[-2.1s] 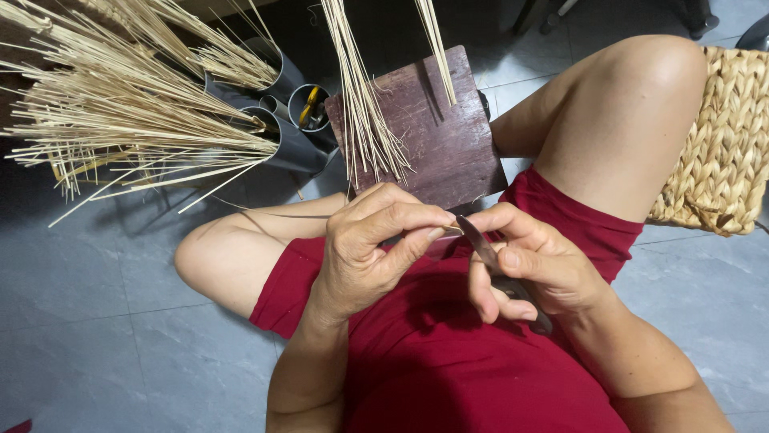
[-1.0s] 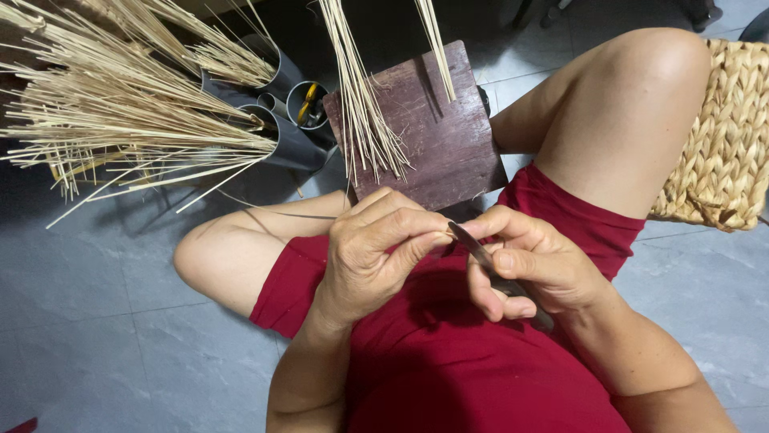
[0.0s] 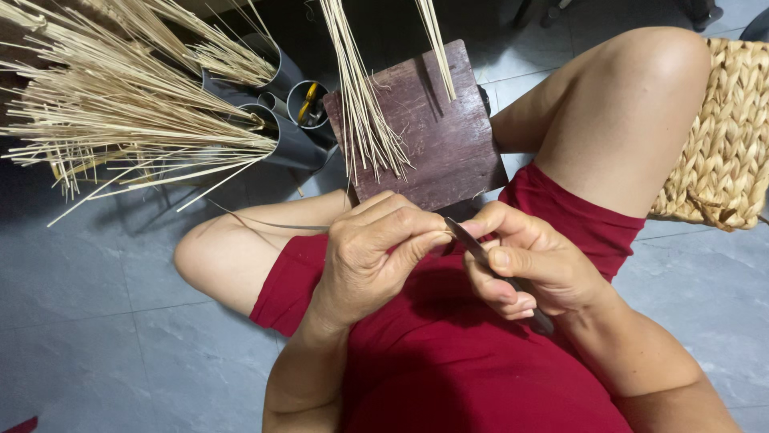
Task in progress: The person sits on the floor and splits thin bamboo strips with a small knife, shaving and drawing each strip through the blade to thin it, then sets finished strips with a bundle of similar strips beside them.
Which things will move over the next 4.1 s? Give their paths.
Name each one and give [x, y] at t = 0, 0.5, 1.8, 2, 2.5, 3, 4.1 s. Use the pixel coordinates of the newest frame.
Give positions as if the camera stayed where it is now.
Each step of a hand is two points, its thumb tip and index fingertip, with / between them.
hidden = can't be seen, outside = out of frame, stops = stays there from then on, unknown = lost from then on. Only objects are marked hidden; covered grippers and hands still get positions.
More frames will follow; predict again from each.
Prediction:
small dark knife: [493, 269] [494, 270] [488, 267] [486, 264] [486, 259] [481, 252] [477, 259]
left hand: [448, 235]/[439, 227] [447, 236]/[440, 230] [443, 232]/[438, 227] [442, 228]/[439, 224] [442, 228]/[439, 225] [441, 226]/[438, 222] [427, 240]/[426, 236]
right hand: [499, 253]/[469, 234] [502, 252]/[470, 234] [492, 249]/[468, 233] [491, 245]/[468, 229] [490, 239]/[470, 227] [481, 229]/[463, 220] [479, 237]/[458, 234]

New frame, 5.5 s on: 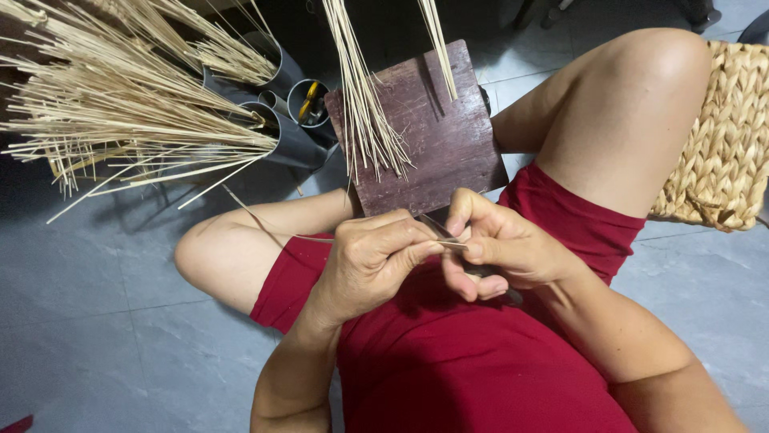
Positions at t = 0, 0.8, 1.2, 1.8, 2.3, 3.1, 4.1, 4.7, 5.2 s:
small dark knife: [472, 262] hidden hidden [587, 207] [673, 89] [561, 181] [463, 235] [459, 236] [451, 232]
thin bamboo strip: [329, 241] [325, 288] [328, 292] [382, 312] [429, 250] [376, 175] [362, 199] [360, 200] [367, 194]
left hand: [437, 246]/[437, 241] [433, 417]/[450, 408] [420, 418]/[432, 408] [393, 321]/[395, 310] [375, 245]/[384, 229] [365, 187]/[372, 173] [423, 196]/[418, 169] [427, 194]/[422, 169] [420, 192]/[415, 178]
right hand: [472, 244]/[455, 232] [575, 376]/[553, 365] [586, 369]/[568, 361] [621, 215]/[605, 208] [688, 92]/[677, 59] [569, 180]/[533, 134] [475, 217]/[442, 163] [469, 219]/[444, 172] [455, 210]/[434, 171]

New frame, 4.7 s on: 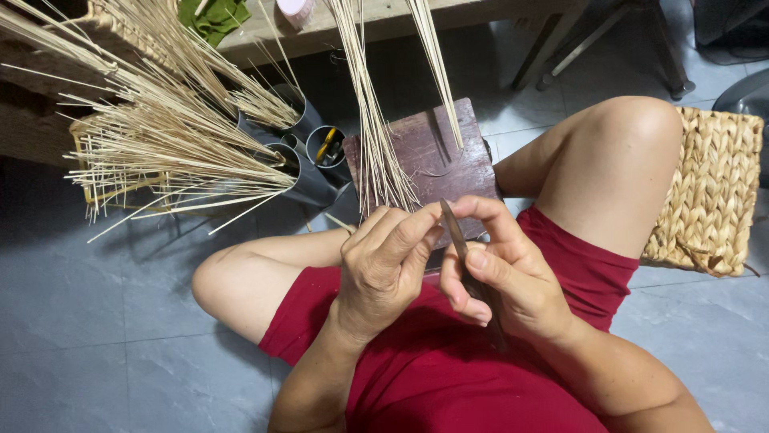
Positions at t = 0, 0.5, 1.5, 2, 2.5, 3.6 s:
small dark knife: [469, 268] [461, 264] [464, 252] [447, 253] [456, 271] [418, 266]
thin bamboo strip: [379, 231] [385, 226] [417, 212] [419, 210] [420, 218] [390, 161]
left hand: [439, 229]/[436, 205] [433, 226]/[429, 213] [413, 218]/[419, 208] [415, 214]/[413, 210] [433, 210]/[438, 194] [416, 106]/[428, 103]
right hand: [478, 252]/[455, 209] [465, 244]/[445, 208] [472, 229]/[453, 197] [440, 221]/[423, 203] [437, 228]/[418, 207] [389, 233]/[388, 234]

